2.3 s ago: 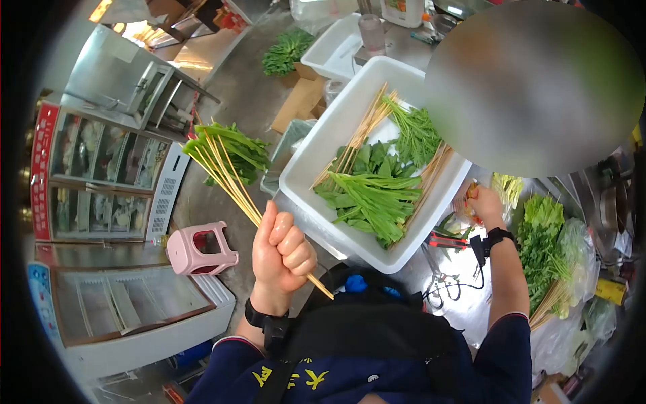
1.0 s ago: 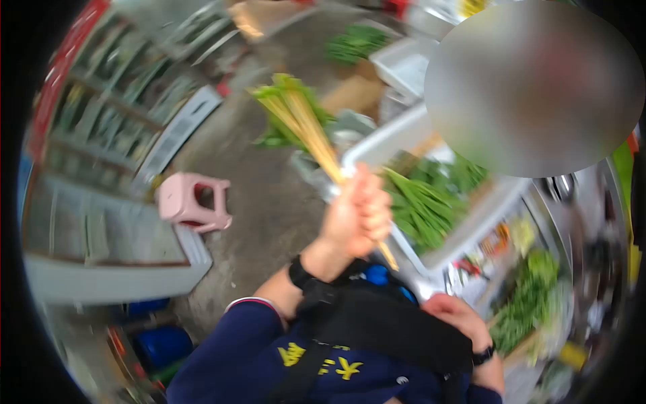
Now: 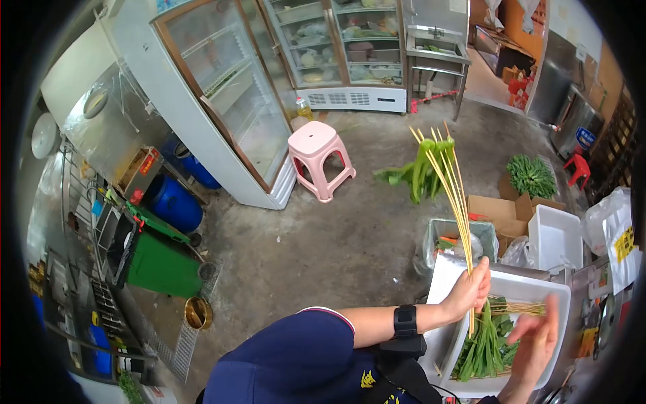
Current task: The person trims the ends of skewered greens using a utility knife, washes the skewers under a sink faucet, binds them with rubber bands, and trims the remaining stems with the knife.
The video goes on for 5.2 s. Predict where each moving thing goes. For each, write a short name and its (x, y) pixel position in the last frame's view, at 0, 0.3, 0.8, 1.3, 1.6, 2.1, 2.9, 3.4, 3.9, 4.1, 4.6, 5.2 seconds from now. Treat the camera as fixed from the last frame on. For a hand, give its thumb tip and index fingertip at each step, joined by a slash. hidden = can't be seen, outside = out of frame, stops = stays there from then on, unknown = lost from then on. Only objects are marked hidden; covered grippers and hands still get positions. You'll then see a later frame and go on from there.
bunch of skewered leafy greens on pale sticks: (444, 187) (460, 173) (492, 194) (508, 206) (520, 207) (555, 280) (565, 277) (547, 262) (556, 226) (546, 236) (542, 277) outside
left hand: (483, 256)/(478, 285) (490, 259)/(485, 288) (500, 255)/(491, 286) (511, 259)/(502, 289) (515, 262)/(505, 292) (522, 284)/(511, 309) (532, 284)/(516, 309) (530, 282)/(518, 309) (534, 283)/(516, 310) (534, 273)/(521, 302) (492, 378)/(489, 380) (471, 393)/(466, 391)
right hand: (542, 322)/(544, 294) (462, 347)/(490, 318) (515, 340)/(509, 328) (544, 325)/(553, 304) (485, 353)/(503, 347) (506, 367)/(503, 362) (486, 376)/(489, 376) (539, 346)/(546, 338) (493, 361)/(516, 342) (486, 354)/(518, 332) (522, 324)/(536, 305) outside

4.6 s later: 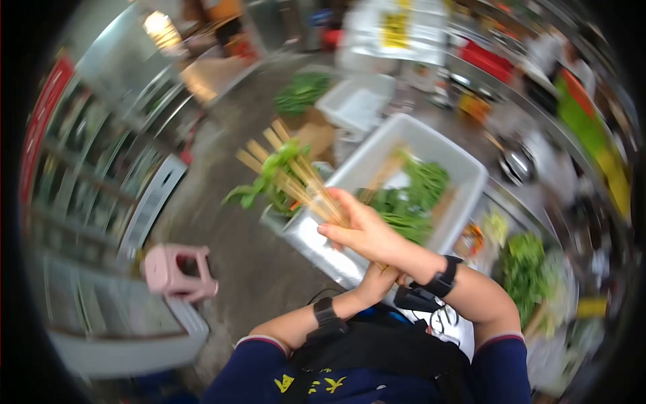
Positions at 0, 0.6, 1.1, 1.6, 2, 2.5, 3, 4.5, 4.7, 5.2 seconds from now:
bunch of skewered leafy greens on pale sticks: (295, 182) (534, 269) (530, 286) (522, 294) (531, 298) stops
bunch of long-leaf greens on dark skewers: (404, 224) (404, 224) (404, 224) (404, 224) (396, 239) (396, 237) (398, 205) (456, 175) (449, 193) (442, 208)
left hand: (401, 261)/(405, 261) (417, 277)/(414, 279) (403, 269)/(397, 273) (361, 206)/(357, 206) (374, 197)/(364, 191) (371, 191)/(367, 188) (380, 172)/(385, 166) (417, 185)/(420, 199) (410, 210)/(418, 214) (405, 227)/(409, 229)
right hand: (326, 229)/(328, 196) (533, 289)/(529, 293) (534, 301)/(530, 307) (526, 303)/(528, 300) (480, 305)/(482, 303) (477, 264)/(478, 261) (519, 184)/(514, 178) (433, 191)/(428, 182) (430, 204)/(425, 201) (430, 221)/(430, 213)

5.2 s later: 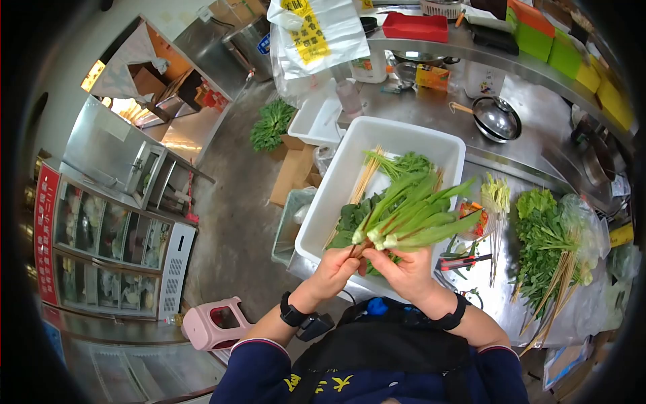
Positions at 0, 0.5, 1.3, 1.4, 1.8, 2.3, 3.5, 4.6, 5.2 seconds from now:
bunch of long-leaf greens on dark skewers: (399, 220) (398, 218) (379, 211) (379, 209) (374, 208) (378, 224) (397, 211) (379, 207) (392, 226)
red and black utility knife: (462, 262) (462, 262) (462, 262) (462, 262) (462, 262) (462, 262) (462, 262) (503, 283) (458, 218)
left hand: (358, 256)/(369, 252) (359, 252)/(369, 265) (337, 243)/(341, 268) (336, 241)/(340, 267) (343, 240)/(344, 262) (320, 237)/(321, 264) (346, 193)/(354, 178) (302, 180)/(326, 184) (347, 178)/(361, 190)
right hand: (372, 249)/(370, 241) (367, 257)/(369, 242) (384, 243)/(385, 230) (383, 238)/(386, 228) (382, 229)/(387, 227) (452, 266)/(456, 235) (485, 202)/(478, 190) (512, 261)/(509, 256) (476, 224)/(441, 213)

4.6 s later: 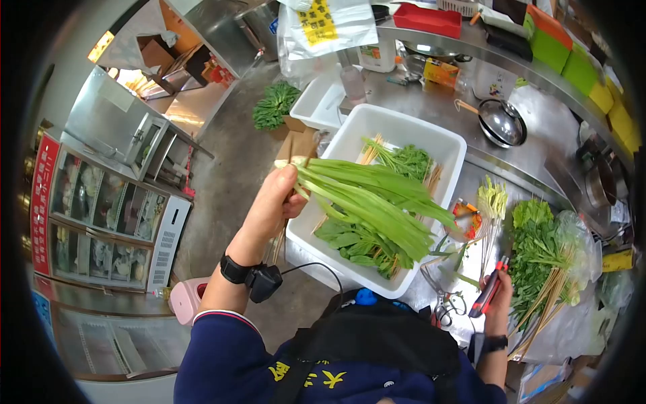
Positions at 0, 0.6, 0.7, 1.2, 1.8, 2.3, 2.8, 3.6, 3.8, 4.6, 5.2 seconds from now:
bunch of long-leaf greens on dark skewers: (363, 197) (367, 220) (367, 221) (375, 218) (377, 217) (383, 209) (381, 212) (376, 217) (379, 222) stops
red and black utility knife: (489, 291) (413, 231) (407, 225) (418, 231) (431, 240) (448, 239) (458, 237) (454, 258) (457, 262) (460, 260) (450, 263)
left hand: (287, 161)/(312, 167) (328, 163)/(345, 178) (333, 169)/(347, 184) (326, 155)/(361, 174) (329, 155)/(364, 165) (332, 157)/(362, 166) (328, 158)/(360, 166) (323, 155)/(356, 168) (330, 160)/(359, 179) (342, 159)/(362, 194) (342, 155)/(369, 189)
right hand: (500, 270)/(498, 264) (462, 228)/(424, 211) (459, 228)/(423, 206) (456, 235)/(428, 206) (452, 242)/(432, 213) (453, 248)/(437, 211) (459, 250)/(447, 213) (468, 262)/(446, 228) (471, 262)/(448, 227) (471, 252)/(452, 221) (468, 263)/(446, 229)

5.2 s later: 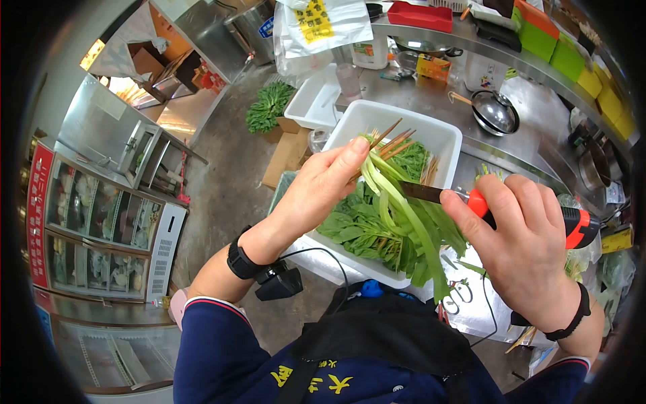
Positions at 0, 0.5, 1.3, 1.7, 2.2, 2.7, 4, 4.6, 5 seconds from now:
bunch of long-leaf greens on dark skewers: (399, 200) (403, 217) (402, 220) (401, 226) (403, 215) (406, 216) (413, 228) (418, 222) (413, 179)
red and black utility knife: (482, 204) (488, 201) (491, 195) (484, 194) (462, 209) (454, 187) (471, 215) (460, 221) (478, 267)
left hand: (359, 131)/(383, 168) (367, 142)/(382, 177) (389, 163)/(378, 181) (388, 165)/(380, 186) (376, 142)/(388, 177) (378, 165)/(393, 178) (381, 160)/(403, 171) (386, 171)/(408, 161) (372, 160)/(381, 138)
right hand: (485, 227)/(463, 194) (485, 217)/(467, 187) (486, 215)/(469, 189) (488, 208)/(463, 184) (453, 212)/(446, 172) (427, 198)/(422, 174) (454, 227)/(464, 198) (461, 226)/(460, 211) (485, 239)/(474, 254)

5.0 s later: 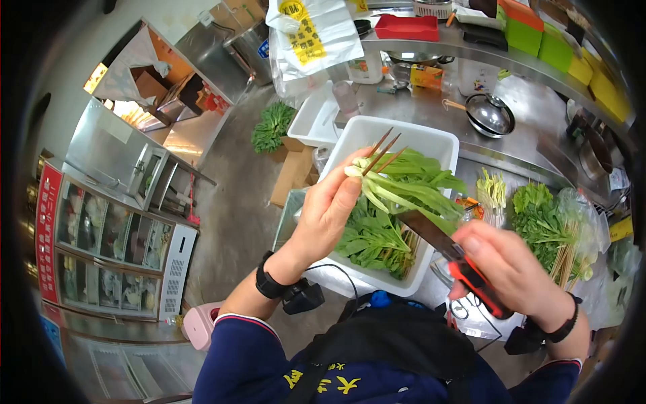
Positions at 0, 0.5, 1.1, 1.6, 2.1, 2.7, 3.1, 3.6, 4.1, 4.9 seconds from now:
bunch of long-leaf greens on dark skewers: (399, 190) (397, 187) (398, 186) (412, 211) (353, 208) (304, 251) (325, 226) (349, 262) (352, 275) (373, 266)
red and black utility knife: (462, 268) (449, 265) (411, 198) (458, 182) (491, 249) (455, 292) (505, 273) (450, 194) (429, 188) (446, 188)
left hand: (358, 176)/(368, 154) (357, 182)/(362, 156) (382, 188)/(387, 175) (377, 184)/(387, 175) (281, 166)/(299, 178) (251, 203)/(275, 206) (265, 208)/(287, 194) (314, 218)/(333, 200) (332, 236)/(355, 219) (355, 223)/(376, 211)
right hand: (467, 240)/(459, 255) (432, 247)/(429, 252) (412, 203)/(414, 186) (428, 189)/(431, 173) (490, 263)/(493, 247) (447, 288)/(451, 283) (498, 255)/(498, 249) (461, 204)/(434, 183) (441, 206)/(401, 199) (451, 202)/(415, 190)

